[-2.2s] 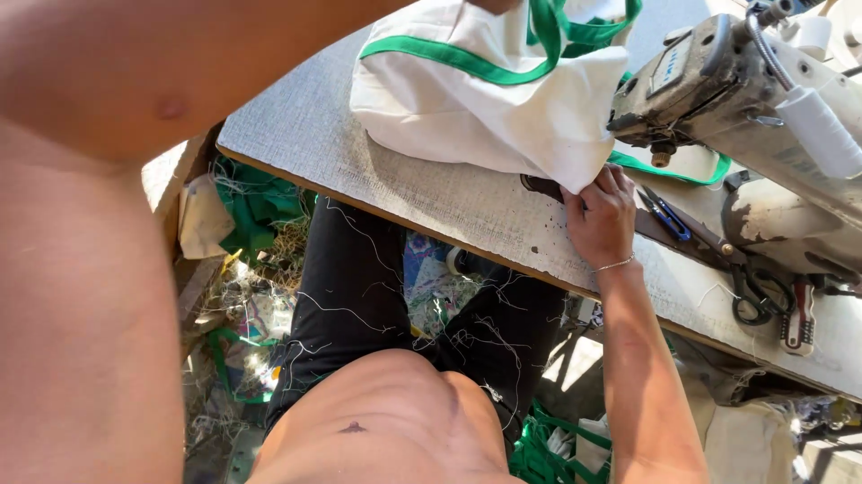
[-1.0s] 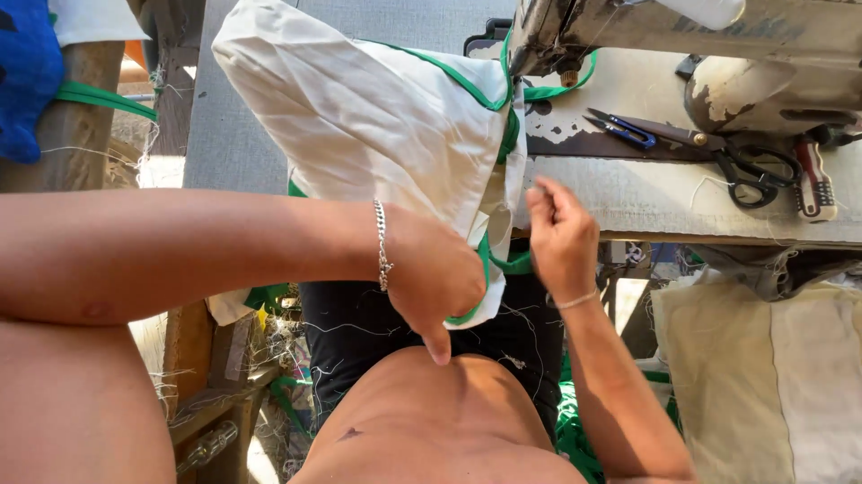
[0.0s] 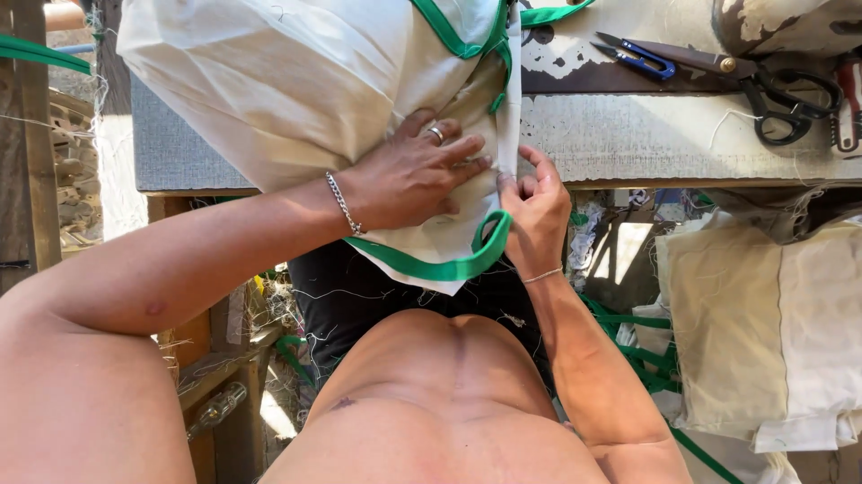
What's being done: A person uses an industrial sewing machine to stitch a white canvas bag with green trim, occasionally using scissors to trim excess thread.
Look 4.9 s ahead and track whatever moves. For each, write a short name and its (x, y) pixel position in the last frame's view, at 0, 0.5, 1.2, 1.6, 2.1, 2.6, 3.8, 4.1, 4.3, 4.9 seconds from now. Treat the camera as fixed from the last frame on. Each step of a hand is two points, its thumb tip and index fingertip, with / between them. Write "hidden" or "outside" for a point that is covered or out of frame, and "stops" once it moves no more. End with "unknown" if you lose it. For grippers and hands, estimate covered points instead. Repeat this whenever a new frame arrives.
white canvas bag with green handles: (350, 101) (361, 109) (362, 104) (365, 105) (366, 104) (365, 113) (367, 109) (356, 107) (354, 101) (357, 99)
left hand: (455, 208)/(487, 164) (516, 182)/(492, 170) (511, 174)/(493, 154) (491, 159)/(494, 151) (505, 161)/(507, 139) (467, 170)/(462, 180) (509, 185)/(515, 149) (495, 152)/(495, 107) (486, 159)/(503, 104) (497, 144)/(499, 89)
right hand: (506, 177)/(520, 152) (502, 199)/(516, 168) (521, 107)/(524, 101) (517, 105)/(514, 101) (519, 104)/(521, 102) (503, 100)/(507, 97) (497, 187)/(478, 174) (504, 189)/(490, 175) stops

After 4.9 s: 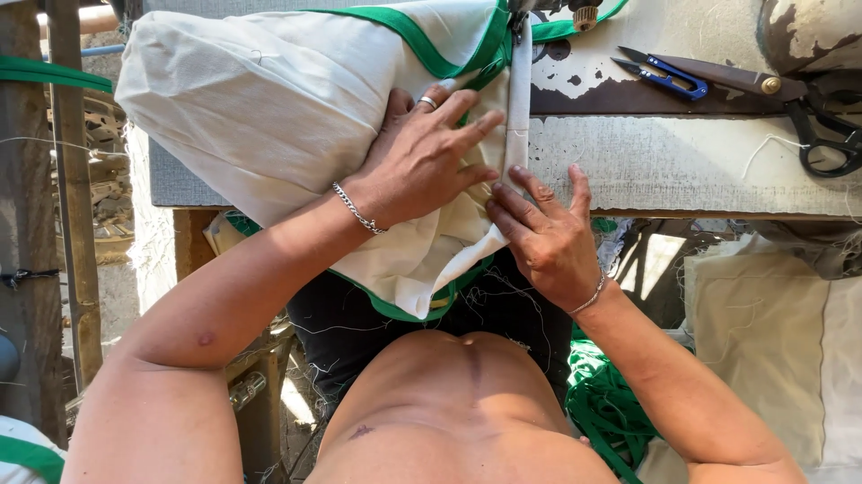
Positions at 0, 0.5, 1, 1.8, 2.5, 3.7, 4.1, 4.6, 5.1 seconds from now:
white canvas bag with green handles: (350, 128) (349, 120) (354, 116) (358, 75) (352, 81) (350, 87) (353, 86) (349, 21) (333, 5)
left hand: (497, 173)/(500, 116) (493, 172)/(505, 122) (501, 134)/(513, 97) (495, 139)/(509, 87) (496, 148)/(513, 105) (483, 167)/(506, 116) (487, 163)/(508, 125) (484, 116)/(512, 77) (480, 90)/(505, 47)
right hand: (500, 224)/(485, 203) (501, 223)/(486, 200) (501, 219)/(485, 200) (504, 167)/(495, 149) (509, 165)/(500, 149) (508, 167)/(494, 154) (519, 162)/(500, 148) (507, 114)/(500, 99) (509, 94)/(500, 74)

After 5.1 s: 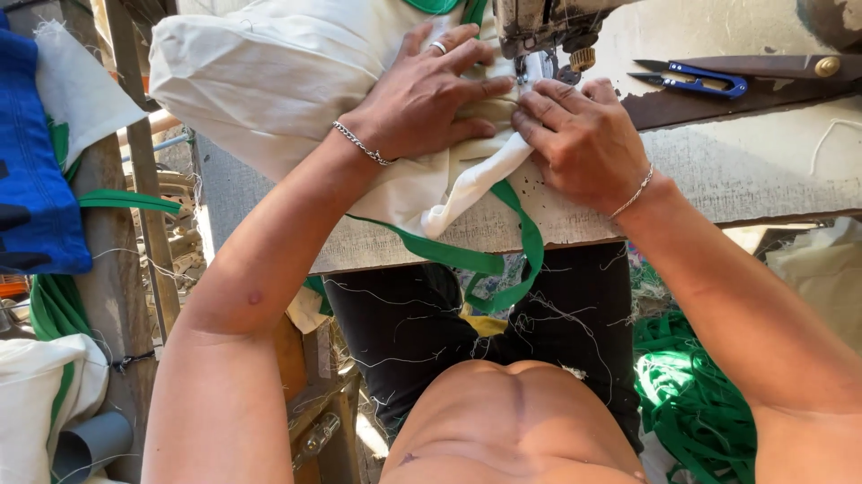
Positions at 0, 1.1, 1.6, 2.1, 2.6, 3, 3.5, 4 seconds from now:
white canvas bag with green handles: (343, 87) (362, 150) (366, 176) (375, 252) (388, 240) (390, 245) (386, 239) (397, 223)
left hand: (495, 131)/(513, 85) (305, 329)/(297, 291) (294, 267)/(218, 252) (449, 397)/(420, 410) (492, 192)/(459, 117) (513, 217)/(528, 175) (500, 219)/(505, 189) (532, 219)/(529, 208)
right hand: (524, 131)/(512, 113) (522, 134)/(511, 124) (491, 255)/(494, 214) (632, 172)/(622, 158) (524, 310)/(504, 303) (528, 318)/(508, 307) (505, 320)/(490, 304) (549, 262)/(519, 254)

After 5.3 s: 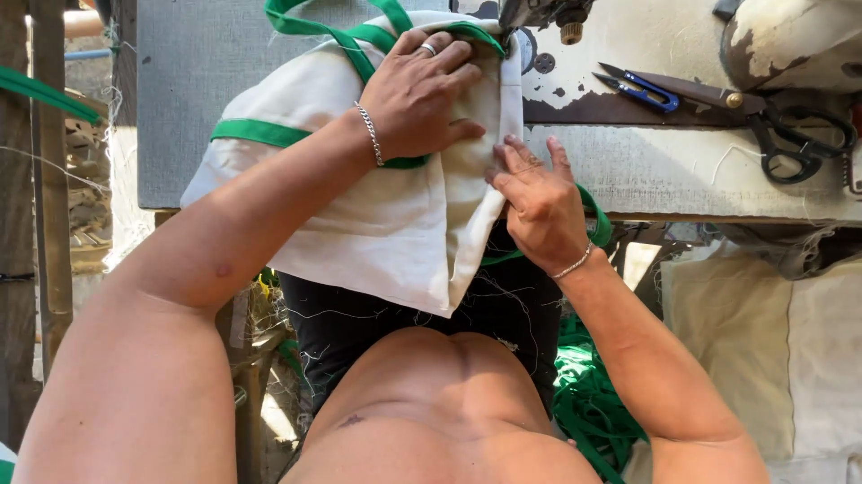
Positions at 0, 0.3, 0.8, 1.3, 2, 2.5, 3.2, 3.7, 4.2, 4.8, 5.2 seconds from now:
white canvas bag with green handles: (370, 175) (372, 178) (377, 170) (371, 143) (367, 149) (364, 152) (364, 158) (371, 148) (365, 156) (368, 162) (385, 164)
left hand: (486, 133)/(481, 74) (485, 140)/(467, 67) (475, 117)/(475, 66) (485, 119)/(476, 90) (436, 122)/(383, 114) (489, 134)/(482, 133) (430, 71)/(461, 66) (442, 84)/(438, 30) (445, 94)/(446, 75) (501, 128)/(490, 54) (469, 73)/(484, 49)
right hand: (515, 188)/(487, 176) (516, 191)/(488, 176) (516, 191)/(490, 181) (500, 156)/(487, 136) (505, 152)/(484, 143) (500, 152)/(484, 142) (503, 149)/(485, 136) (507, 146)/(481, 138) (505, 150)/(480, 140) (502, 152)/(482, 133) (501, 152)/(485, 140)

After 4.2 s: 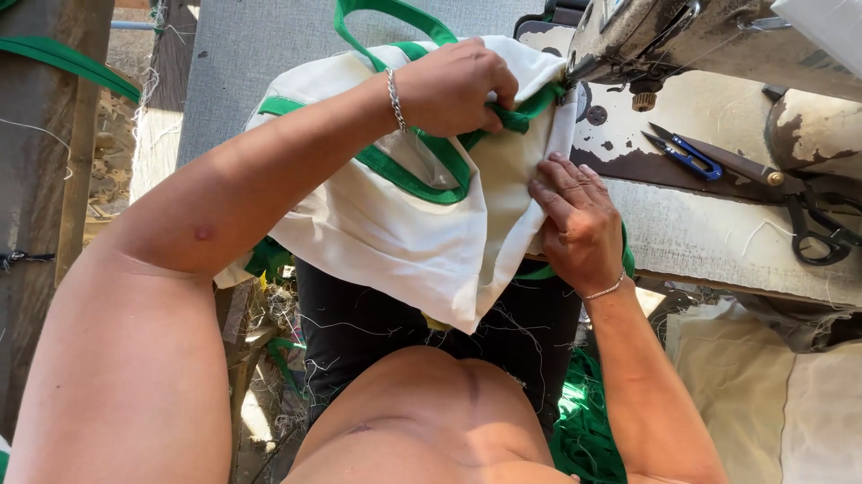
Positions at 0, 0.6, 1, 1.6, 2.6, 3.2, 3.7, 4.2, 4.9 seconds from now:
white canvas bag with green handles: (411, 181) (416, 190) (430, 193) (424, 193) (426, 185) (433, 188) (431, 186) (428, 185) (418, 186)
left hand: (499, 134)/(502, 115) (555, 177)/(550, 103) (525, 116)/(542, 95) (552, 172)/(556, 101) (511, 182)/(543, 129) (501, 154)/(515, 160) (487, 140)/(515, 157) (513, 165)/(521, 169) (536, 206)/(531, 137)
right hand: (553, 198)/(530, 184) (551, 200)/(534, 179) (550, 200)/(535, 186) (549, 198)/(537, 183) (549, 199)/(536, 184) (553, 197)/(538, 185) (555, 200)/(542, 185) (554, 200)/(539, 184) (561, 191)/(549, 192)

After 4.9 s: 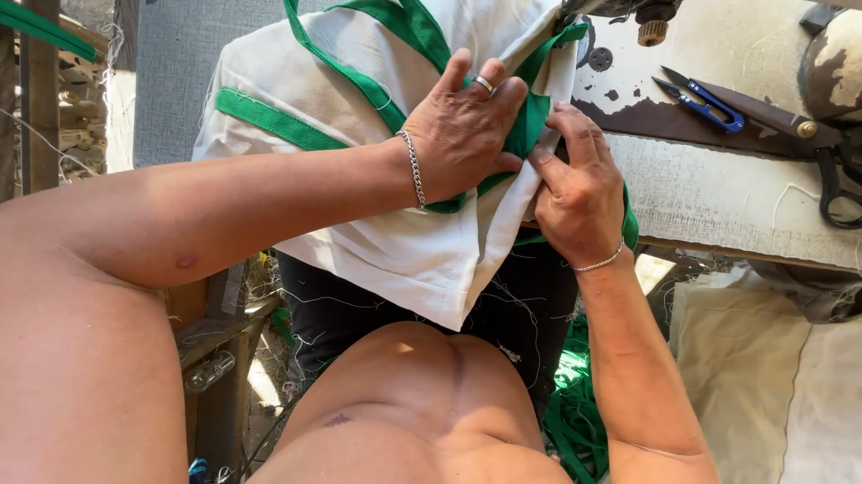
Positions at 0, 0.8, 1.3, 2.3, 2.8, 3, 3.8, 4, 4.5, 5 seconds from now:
white canvas bag with green handles: (391, 148) (387, 142) (386, 146) (377, 149) (380, 162) (378, 157) (378, 159) (380, 162) (378, 167) (386, 168)
left hand: (525, 167)/(518, 88) (518, 169)/(580, 86) (526, 161)/(531, 96) (520, 173)/(535, 110) (527, 181)/(550, 112) (523, 181)/(540, 117) (498, 214)/(542, 135) (496, 220)/(544, 138) (507, 199)/(525, 145) (510, 197)/(530, 136)
right hand: (547, 148)/(535, 150) (543, 149)/(529, 146) (543, 149)/(523, 143) (536, 151)/(523, 132) (527, 152)/(522, 135) (534, 155)/(519, 135) (543, 155)/(527, 134) (540, 159)/(524, 134) (541, 156)/(523, 143) (547, 158)/(526, 141)

